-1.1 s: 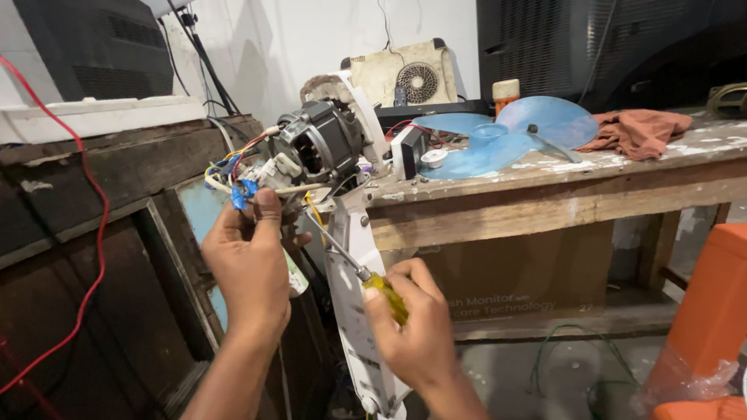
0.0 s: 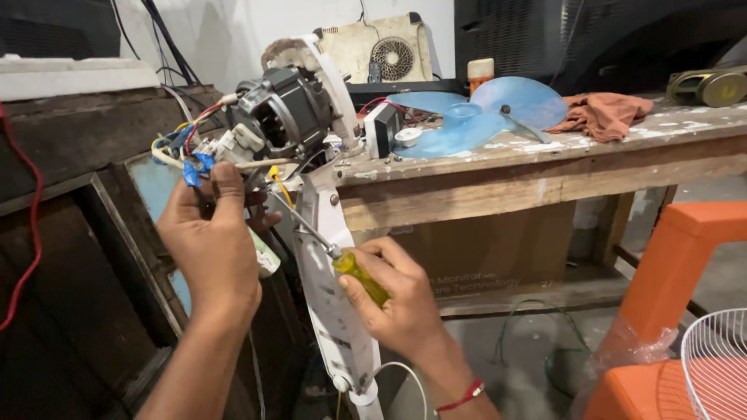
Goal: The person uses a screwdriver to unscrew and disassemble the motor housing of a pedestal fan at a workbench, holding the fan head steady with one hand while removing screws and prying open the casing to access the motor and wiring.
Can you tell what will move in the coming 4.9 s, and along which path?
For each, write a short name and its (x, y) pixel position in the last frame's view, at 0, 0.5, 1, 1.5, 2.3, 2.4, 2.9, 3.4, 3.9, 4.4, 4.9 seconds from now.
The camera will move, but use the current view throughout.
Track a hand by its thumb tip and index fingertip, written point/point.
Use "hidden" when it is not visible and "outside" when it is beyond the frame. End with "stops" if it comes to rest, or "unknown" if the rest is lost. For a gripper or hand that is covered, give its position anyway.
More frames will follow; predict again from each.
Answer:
yellow-handled screwdriver: (342, 260) (347, 256) (350, 255) (352, 254) (350, 256) (350, 255) (355, 248) (346, 255) (352, 256) (365, 252) (364, 250)
left hand: (224, 163)/(240, 177) (226, 160)/(242, 178) (229, 163)/(243, 172) (233, 169)/(243, 185) (244, 185)/(238, 196) (247, 186)/(237, 195) (269, 195)/(238, 194) (270, 190)/(236, 193) (271, 190)/(234, 189) (268, 190)/(241, 188) (279, 188)/(239, 189)
right hand: (344, 279)/(346, 252) (357, 269)/(356, 267) (358, 272)/(353, 261) (353, 272)/(362, 250) (365, 272)/(362, 256) (363, 272)/(364, 257) (360, 269)/(377, 248) (345, 272)/(367, 253) (352, 272)/(372, 255) (365, 267)/(384, 250) (363, 265)/(384, 251)

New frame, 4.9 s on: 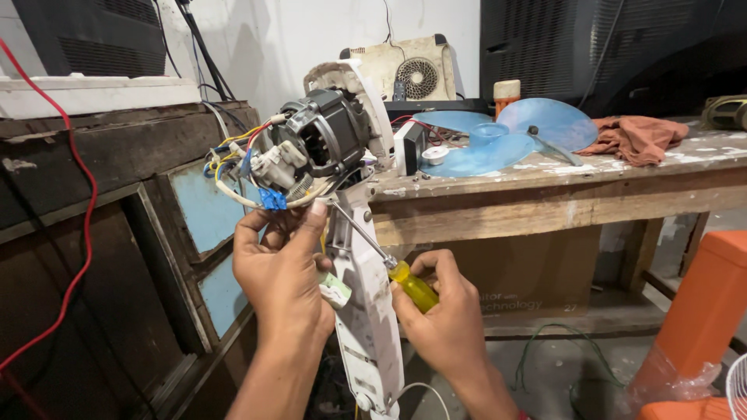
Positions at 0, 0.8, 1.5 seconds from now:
yellow-handled screwdriver: (397, 270) (397, 268) (414, 232)
left hand: (318, 206)/(279, 206) (313, 211)/(287, 212) (344, 228)/(320, 231)
right hand: (395, 284)/(416, 271) (398, 283)/(417, 272) (368, 245)/(370, 223)

